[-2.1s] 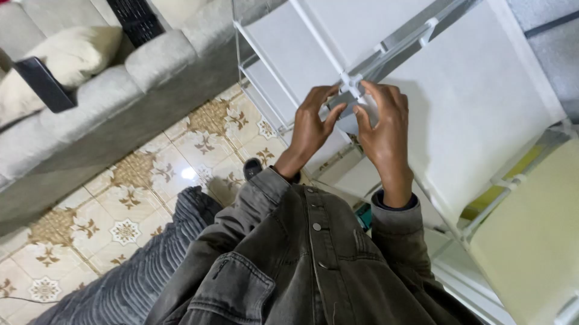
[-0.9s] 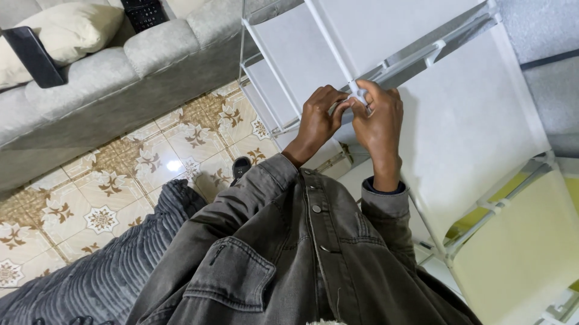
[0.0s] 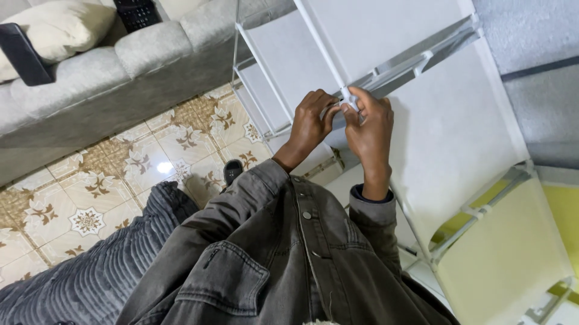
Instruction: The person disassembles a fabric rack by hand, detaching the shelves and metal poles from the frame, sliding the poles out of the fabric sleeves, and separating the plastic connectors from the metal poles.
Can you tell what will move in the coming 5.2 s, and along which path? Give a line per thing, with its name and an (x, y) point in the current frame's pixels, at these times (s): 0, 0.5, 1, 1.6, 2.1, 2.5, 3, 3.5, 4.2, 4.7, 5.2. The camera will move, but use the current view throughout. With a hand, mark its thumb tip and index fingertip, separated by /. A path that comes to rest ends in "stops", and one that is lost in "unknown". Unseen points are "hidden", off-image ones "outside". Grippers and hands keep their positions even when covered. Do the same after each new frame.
white fabric shelf rack with metal poles: (443, 149) (471, 178) (471, 178) (471, 178) outside (344, 25) (358, 46) (361, 58) (373, 81) (394, 91) (394, 91)
left hand: (339, 106)/(335, 101) (339, 107)/(334, 100) (315, 110)/(312, 98) (241, 39)/(246, 44) outside outside outside outside outside outside outside
right hand: (343, 106)/(350, 88) (353, 103)/(371, 82) (331, 112)/(332, 102) (258, 31)/(259, 27) outside outside outside outside outside outside outside

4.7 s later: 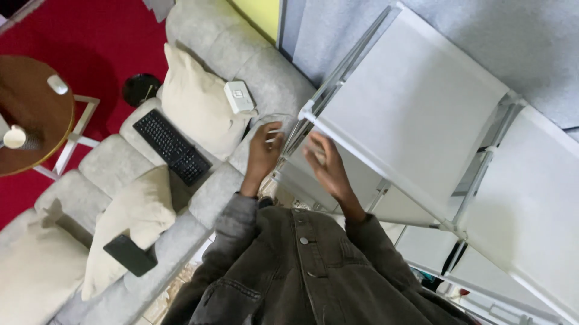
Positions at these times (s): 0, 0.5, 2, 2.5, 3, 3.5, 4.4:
white fabric shelf rack with metal poles: (461, 181) (461, 181) (442, 175) (435, 179) (430, 177) (434, 179) (477, 202)
left hand: (281, 135)/(279, 125) (323, 110)/(323, 100) (383, 14)/(392, 17) (379, 22)/(389, 17) (370, 32)/(385, 19) (372, 37)/(379, 15) (448, 163)/(455, 139)
right hand: (304, 150)/(309, 133) (364, 179)/(360, 151) (388, 18)/(391, 6) (382, 26)/(389, 20) (381, 28)/(390, 21) (381, 25)/(395, 2) (470, 160)/(483, 138)

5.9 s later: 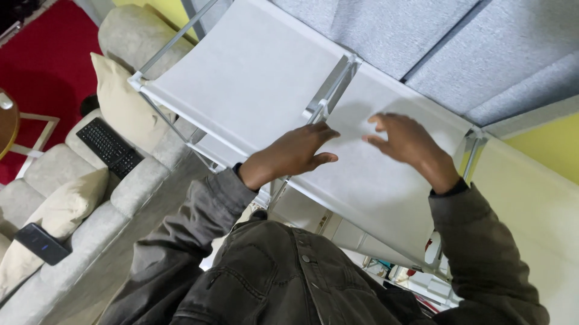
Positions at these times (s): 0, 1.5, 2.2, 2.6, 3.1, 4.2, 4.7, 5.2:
white fabric shelf rack with metal poles: (362, 167) (349, 178) (346, 181) (349, 179) (353, 174) (362, 159) stops
left hand: (336, 160)/(337, 135) (347, 78)/(353, 62) (345, 84)/(351, 66) (348, 82)/(351, 66) (352, 82)/(353, 67) (337, 115)/(348, 95) (337, 150)/(360, 127) (391, 223)/(415, 202)
right hand: (366, 139)/(372, 121) (352, 79)/(357, 72) (351, 80)/(355, 74) (353, 78)/(356, 74) (355, 79)/(357, 72) (342, 109)/(345, 91) (356, 135)/(366, 129) (420, 217)/(432, 215)

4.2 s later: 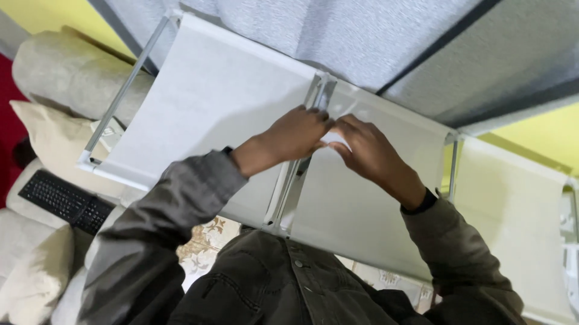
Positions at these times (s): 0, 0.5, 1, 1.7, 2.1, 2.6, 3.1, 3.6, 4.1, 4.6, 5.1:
white fabric shelf rack with metal poles: (353, 181) (353, 181) (353, 181) (353, 181) (353, 181) (341, 165) (340, 168) (325, 183) (319, 195) (314, 185) (316, 175)
left hand: (323, 147)/(331, 125) (336, 194)/(355, 167) (403, 257)/(421, 231) (454, 263)/(464, 250) (451, 233)/(455, 223) (452, 222)/(458, 216) (446, 154)/(461, 136) (436, 142)/(447, 126) (442, 160)/(452, 140) (432, 151)/(437, 138) (454, 169)/(464, 149)
right hand: (331, 147)/(330, 127) (356, 182)/(364, 173) (431, 249)/(441, 244) (536, 269)/(536, 263) (482, 196)/(482, 183) (460, 139)/(458, 130) (452, 134)/(448, 126) (451, 149)/(447, 141) (449, 164)/(451, 161) (452, 161)/(452, 158) (444, 162)/(451, 139)

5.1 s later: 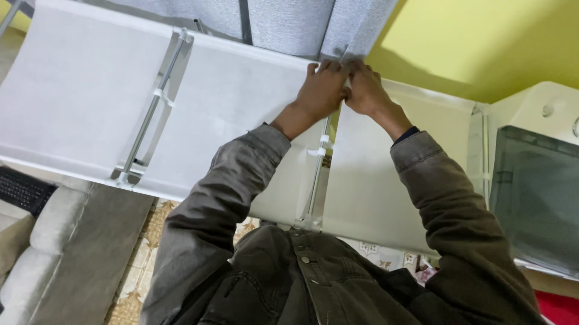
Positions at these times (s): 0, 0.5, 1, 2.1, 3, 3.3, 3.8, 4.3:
white fabric shelf rack with metal poles: (244, 135) (244, 123) (244, 123) (237, 135) (251, 146) (248, 144) (251, 144) (254, 142)
left hand: (344, 95)/(348, 71) (380, 138)/(386, 115) (432, 155)/(434, 135) (455, 143)/(453, 126) (456, 102)/(458, 94) stops
right hand: (344, 94)/(346, 67) (384, 133)/(384, 114) (454, 139)/(456, 122) (453, 87)/(458, 79) (463, 110)/(467, 106) (460, 106)/(466, 103) (463, 107)/(469, 106) (468, 105)/(472, 108)

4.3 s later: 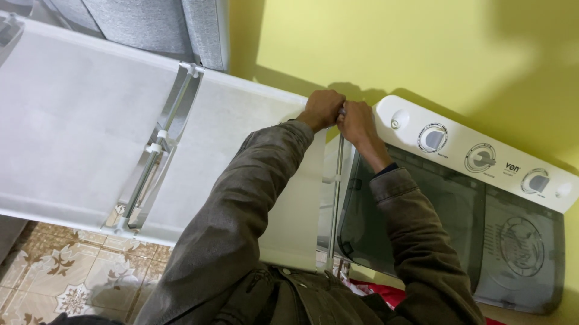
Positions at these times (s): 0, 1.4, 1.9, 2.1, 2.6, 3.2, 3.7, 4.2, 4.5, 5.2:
white fabric shelf rack with metal poles: (154, 144) (157, 151) (138, 139) (133, 141) (166, 151) (151, 147) (254, 151) (234, 138) (235, 135) (218, 144)
left hand: (337, 115)/(337, 110) (341, 104)/(340, 98) (316, 123)/(323, 95) (274, 180)/(281, 150) (187, 222)/(186, 230) (200, 206)/(215, 206) (215, 206)/(230, 208) (208, 214)/(220, 216) (148, 237)/(165, 228) outside
right hand: (342, 117)/(345, 120) (345, 106)/(350, 104) (344, 101)/(346, 95) (346, 102)/(349, 93) (349, 112)/(349, 92) (328, 155)/(337, 130) (292, 272)/(284, 250) (254, 245)/(235, 230) (216, 242)/(210, 219) (179, 218)/(178, 203)

